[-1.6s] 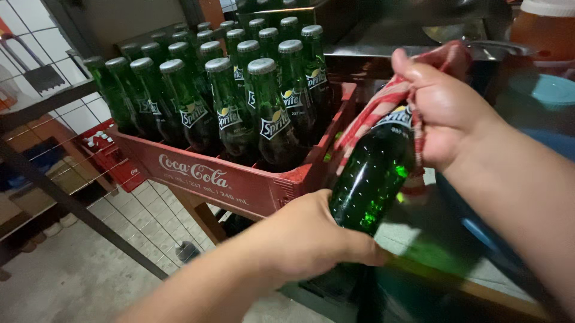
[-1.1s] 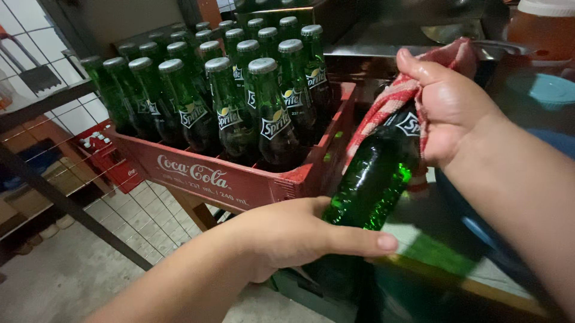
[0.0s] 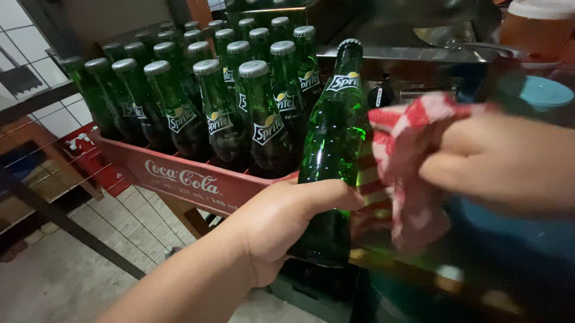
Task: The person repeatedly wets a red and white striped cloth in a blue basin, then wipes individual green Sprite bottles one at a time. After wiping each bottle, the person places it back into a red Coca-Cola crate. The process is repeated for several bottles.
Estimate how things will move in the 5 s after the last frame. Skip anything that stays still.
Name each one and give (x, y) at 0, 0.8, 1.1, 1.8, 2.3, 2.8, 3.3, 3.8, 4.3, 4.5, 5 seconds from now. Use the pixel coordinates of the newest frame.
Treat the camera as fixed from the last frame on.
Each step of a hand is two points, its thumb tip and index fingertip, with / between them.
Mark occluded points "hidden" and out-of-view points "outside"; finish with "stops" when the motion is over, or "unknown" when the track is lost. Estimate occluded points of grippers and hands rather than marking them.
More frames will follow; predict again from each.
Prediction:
green Sprite bottle: (334, 148) (359, 152) (377, 160) (382, 141) (407, 123) (406, 134) (388, 140) (380, 118) (389, 159) (389, 171) (384, 151)
red and white striped cloth: (406, 157) (388, 169) (352, 108) (348, 139) (367, 156) (405, 164) (406, 145) (378, 263) (364, 277) (365, 294) (359, 280)
left hand: (353, 196)/(363, 200) (376, 225)/(366, 220) (387, 191)/(399, 219) (389, 206)/(395, 224) (384, 184)/(323, 214) outside/(402, 27) outside/(418, 35) outside outside/(398, 19) outside/(392, 34) outside/(377, 29)
right hand: (425, 166)/(429, 170) (381, 89)/(355, 111) (408, 48)/(373, 66) (408, 64)/(374, 85) (439, 71)/(386, 84) (431, 102)/(400, 90) (396, 104)/(372, 98) (428, 193)/(388, 187) (443, 208)/(399, 205) (431, 215)/(393, 218) (424, 205)/(382, 208)

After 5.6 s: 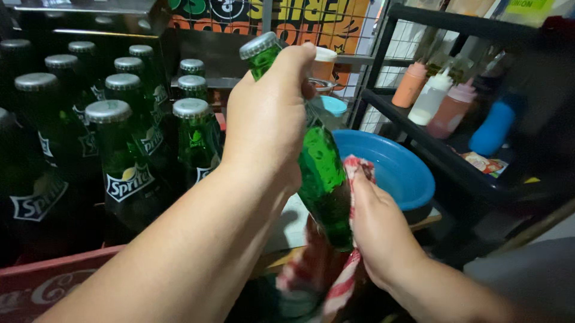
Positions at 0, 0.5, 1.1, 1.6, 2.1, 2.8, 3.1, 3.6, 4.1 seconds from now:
green Sprite bottle: (314, 153) (325, 150) (307, 157) (316, 173) (321, 175) (325, 166) (322, 145) (344, 150) (310, 114)
red and white striped cloth: (331, 251) (341, 221) (339, 249) (313, 236) (301, 271) (305, 233) (304, 200) (303, 270) (364, 204)
left hand: (307, 46)/(315, 62) (338, 45)/(343, 71) (267, 50)/(279, 64) (319, 79)/(325, 108) (334, 68)/(332, 110) (324, 55)/(331, 80) (327, 38)/(335, 71) (377, 43)/(380, 92) (344, 159)/(332, 159)
right hand: (357, 172)/(327, 187) (350, 165)/(336, 149) (357, 177)/(331, 189) (343, 147)/(322, 166) (340, 201)/(313, 208) (356, 140)/(338, 181) (345, 148)/(325, 172) (342, 201)/(313, 205) (368, 162)/(353, 159)

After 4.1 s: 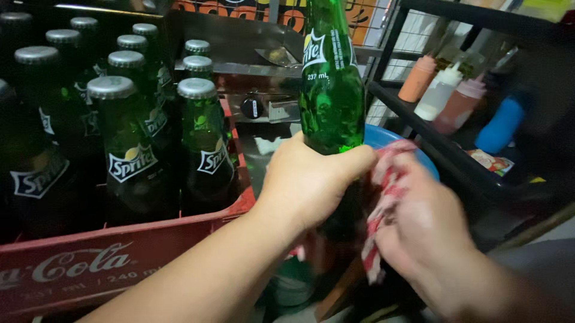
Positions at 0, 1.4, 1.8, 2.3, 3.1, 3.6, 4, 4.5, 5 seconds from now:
green Sprite bottle: (332, 108) (361, 176) (367, 165) (367, 176) (377, 170) (353, 162) (374, 183) (373, 100) (335, 88)
red and white striped cloth: (382, 202) (367, 107) (335, 125) (366, 106) (367, 98) (387, 162) (353, 131) (344, 273) (311, 220)
left hand: (367, 155)/(351, 154) (382, 227)/(375, 231) (384, 208)/(391, 222) (397, 217)/(400, 236) (395, 182)/(403, 202) (382, 192)/(382, 209) (394, 202)/(405, 215) (415, 150)/(405, 150) outside
right hand: (387, 159)/(372, 155) (425, 51)/(388, 77) (409, 45)/(365, 71) (432, 41)/(382, 49) (414, 34)/(372, 56) (386, 126)/(364, 140) (427, 63)/(383, 82) (392, 165)/(359, 156) (344, 129)/(325, 130)

